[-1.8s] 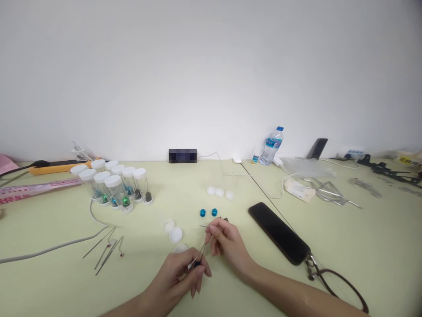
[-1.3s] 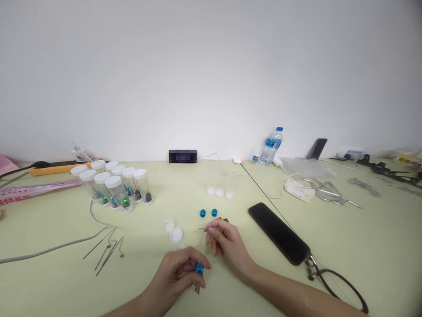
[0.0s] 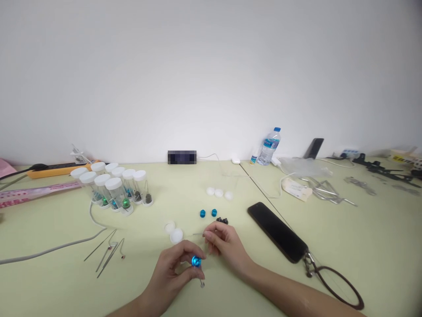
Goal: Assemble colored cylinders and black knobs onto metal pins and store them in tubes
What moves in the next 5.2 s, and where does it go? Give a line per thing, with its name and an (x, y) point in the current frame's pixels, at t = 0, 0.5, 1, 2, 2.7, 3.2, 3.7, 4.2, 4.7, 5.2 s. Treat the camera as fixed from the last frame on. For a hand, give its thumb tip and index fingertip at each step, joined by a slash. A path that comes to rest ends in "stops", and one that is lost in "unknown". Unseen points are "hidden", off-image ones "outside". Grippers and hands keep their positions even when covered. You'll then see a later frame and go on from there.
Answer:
blue cylinder with metal pin: (196, 262) (187, 239) (185, 212) (186, 220) (186, 220) (186, 214) (193, 221) (184, 216) stops
small silver hex key: (200, 234) (207, 230) (205, 233) (202, 251) (203, 257) stops
left hand: (202, 269)/(202, 261) (192, 239)/(191, 241) (190, 211)/(190, 212) (166, 198)/(174, 194) (171, 222)/(181, 214) (190, 215)/(186, 216) (193, 220)/(192, 223) (186, 219)/(187, 218) (137, 226)/(141, 224) (113, 235)/(118, 235)
right hand: (205, 232)/(207, 239) (214, 229)/(211, 235) (210, 233)/(209, 239) (208, 246)/(206, 247) (220, 227)/(223, 227) (224, 223)/(224, 226) (216, 231)/(216, 236) (210, 241)/(208, 242) (221, 241)/(214, 249) (207, 256)/(208, 264)

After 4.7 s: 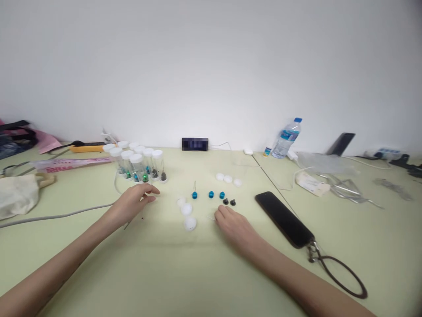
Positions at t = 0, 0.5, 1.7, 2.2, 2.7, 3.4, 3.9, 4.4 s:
blue cylinder with metal pin: (194, 195) (194, 195) (194, 195) (194, 195) (194, 195) (194, 195) (203, 192) (213, 200)
silver hex key: (129, 217) (129, 217) (145, 216) (182, 238) (204, 233) (212, 242) stops
left hand: (155, 196)/(158, 195) (135, 200)/(139, 202) (139, 199)/(139, 205) (170, 223)/(171, 230) (196, 232)/(196, 241) (193, 196)/(195, 190) (206, 193)/(208, 193) (211, 199)/(213, 196)
right hand: (226, 219)/(219, 225) (213, 228)/(213, 235) (211, 235)/(213, 234) (212, 230)/(216, 231) (208, 241)/(209, 247) (210, 229)/(219, 232) (223, 211)/(224, 214) (225, 206)/(214, 197)

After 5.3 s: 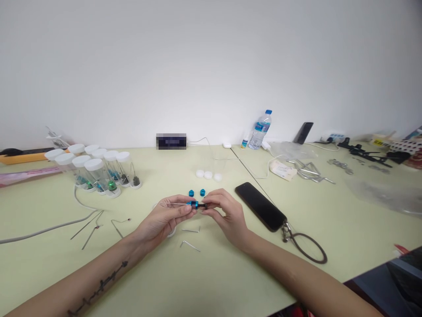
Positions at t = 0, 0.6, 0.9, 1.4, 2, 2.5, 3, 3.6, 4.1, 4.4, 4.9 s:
blue cylinder with metal pin: (193, 204) (195, 205) (196, 201) (192, 207) (190, 209) (190, 210) (190, 213) stops
black knob: (204, 206) (205, 207) (207, 204) (202, 210) (201, 214) (201, 213) (202, 217) stops
left hand: (192, 205)/(194, 199) (191, 202)/(198, 198) (194, 223)/(200, 196) (199, 211)/(199, 205) (199, 214)/(196, 211) (198, 215)/(197, 209) stops
right hand: (206, 209)/(202, 202) (206, 209)/(203, 204) (206, 207)/(204, 203) (204, 211)/(201, 208) (200, 217)/(200, 213) (202, 215)/(200, 210) (202, 219)/(200, 216) (200, 219)/(200, 215) (200, 220)/(201, 216) (201, 216)/(203, 214) (203, 208)/(203, 207)

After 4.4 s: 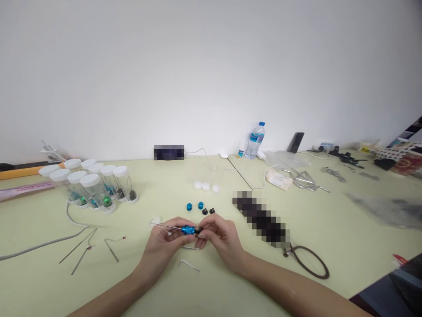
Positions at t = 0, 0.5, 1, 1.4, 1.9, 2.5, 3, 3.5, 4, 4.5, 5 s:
left hand: (196, 235)/(196, 229) (197, 235)/(196, 227) (193, 228)/(191, 221) (193, 231)/(191, 224) (193, 232)/(191, 224) (193, 232)/(191, 224) (196, 233)/(193, 226) (194, 228)/(191, 222) (194, 237)/(192, 227) stops
right hand: (200, 232)/(201, 230) (202, 224)/(201, 222) (196, 232)/(197, 222) (199, 233)/(194, 224) (203, 235)/(195, 231) (198, 239)/(196, 230) (199, 226)/(197, 240) (196, 232)/(198, 226) (199, 236)/(199, 231) (199, 232)/(201, 227) (200, 227)/(197, 222)

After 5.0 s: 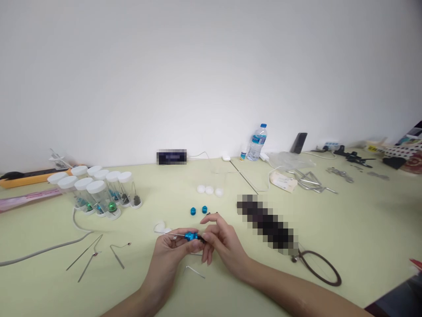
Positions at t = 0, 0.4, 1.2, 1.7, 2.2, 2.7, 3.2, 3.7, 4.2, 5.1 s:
blue cylinder with metal pin: (191, 236) (187, 230) (191, 238) (191, 236) (187, 230) (189, 234) (187, 230) stops
black knob: (201, 239) (198, 232) (201, 240) (202, 241) (198, 232) (199, 234) (197, 231) stops
left hand: (200, 241)/(198, 231) (196, 233)/(194, 227) (199, 243)/(197, 233) (200, 241)/(198, 232) (196, 233)/(193, 226) (198, 239)/(196, 230) (196, 234)/(193, 225) stops
right hand: (205, 232)/(202, 227) (199, 240)/(200, 227) (205, 232)/(204, 246) (206, 228)/(206, 246) (201, 237)/(201, 231) (204, 232)/(200, 241) (211, 228)/(200, 229) (210, 227)/(195, 235) (213, 225)/(197, 230) (216, 227)/(197, 224)

